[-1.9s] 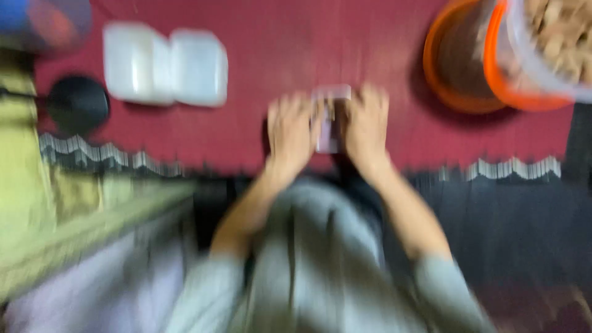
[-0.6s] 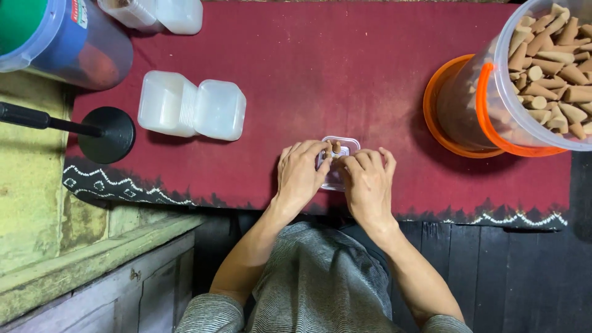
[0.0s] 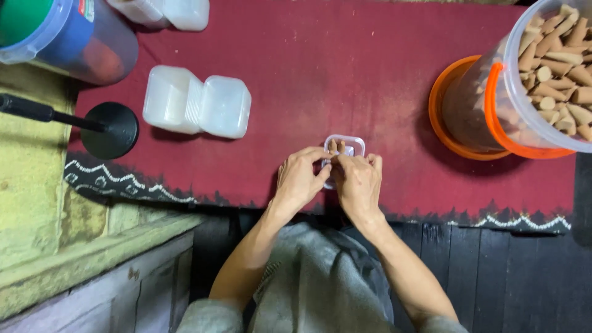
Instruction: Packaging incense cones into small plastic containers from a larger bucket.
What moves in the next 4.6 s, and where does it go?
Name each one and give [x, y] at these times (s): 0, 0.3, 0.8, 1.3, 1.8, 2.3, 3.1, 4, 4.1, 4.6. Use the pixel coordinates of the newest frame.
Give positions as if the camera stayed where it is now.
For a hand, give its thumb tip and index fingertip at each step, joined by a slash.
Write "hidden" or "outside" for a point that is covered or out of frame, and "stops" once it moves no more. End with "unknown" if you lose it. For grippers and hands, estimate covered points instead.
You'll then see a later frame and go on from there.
left hand: [329, 167]/[332, 158] [330, 164]/[332, 157] [331, 161]/[332, 158] [333, 164]/[333, 159] [331, 166]/[331, 160] [332, 167]/[332, 160] [329, 164]/[328, 158] [330, 167]/[331, 144] stops
right hand: [336, 170]/[337, 169] [337, 167]/[334, 164] [345, 159]/[347, 148] [348, 157]/[346, 152] [350, 163]/[356, 160] [347, 165]/[350, 161] [338, 163]/[342, 154] [341, 166]/[350, 148] stops

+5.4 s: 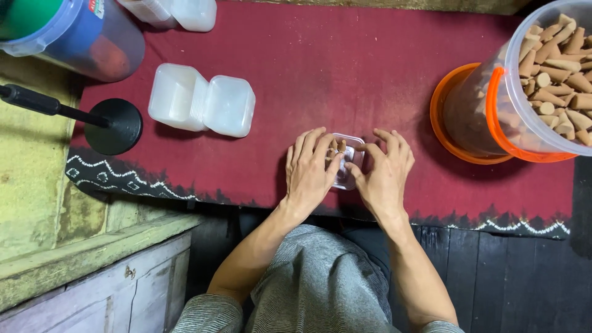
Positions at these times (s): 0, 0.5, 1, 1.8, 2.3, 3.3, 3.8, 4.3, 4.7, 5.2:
small clear plastic container: [345, 161] [344, 160] [357, 157] [366, 150] stops
tan incense cone: hidden hidden hidden hidden hidden hidden hidden [507, 109] [413, 150] [369, 151]
left hand: [340, 154]/[332, 139] [334, 160]/[329, 138] [343, 155]/[343, 139] [359, 142]/[356, 128] [473, 139]/[477, 123] [535, 92]/[524, 90] [532, 91]/[530, 82] [488, 102]/[481, 99] [402, 146]/[403, 137] [366, 155]/[372, 151]
right hand: [347, 168]/[359, 151] [352, 165]/[361, 151] [372, 157]/[377, 145] [387, 160]/[397, 143] [491, 134]/[508, 130] [533, 74]/[538, 63] [532, 76]/[528, 78] [500, 111]/[514, 100] [410, 158]/[422, 149] [365, 163]/[369, 154]

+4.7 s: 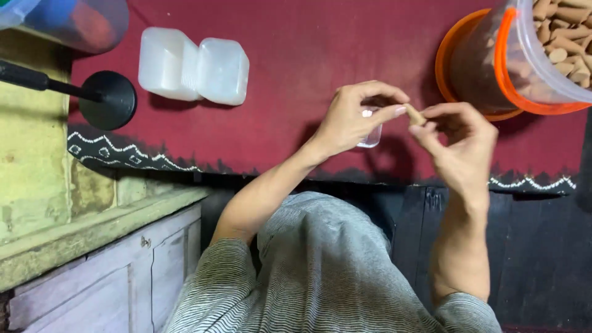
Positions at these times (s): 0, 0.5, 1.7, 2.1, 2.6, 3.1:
tan incense cone: [415, 115] [370, 119] [361, 119] [359, 120] [355, 128] [355, 128]
left hand: [403, 111]/[405, 102] [366, 123]/[372, 119] [359, 121]/[356, 120] [356, 124]/[355, 120] [350, 128]/[349, 114] [348, 124]/[348, 116]
right hand: [411, 124]/[424, 114] [365, 132]/[369, 122] [359, 128]/[362, 121] [357, 127]/[360, 123] [357, 129]/[367, 117] [356, 131]/[363, 117]

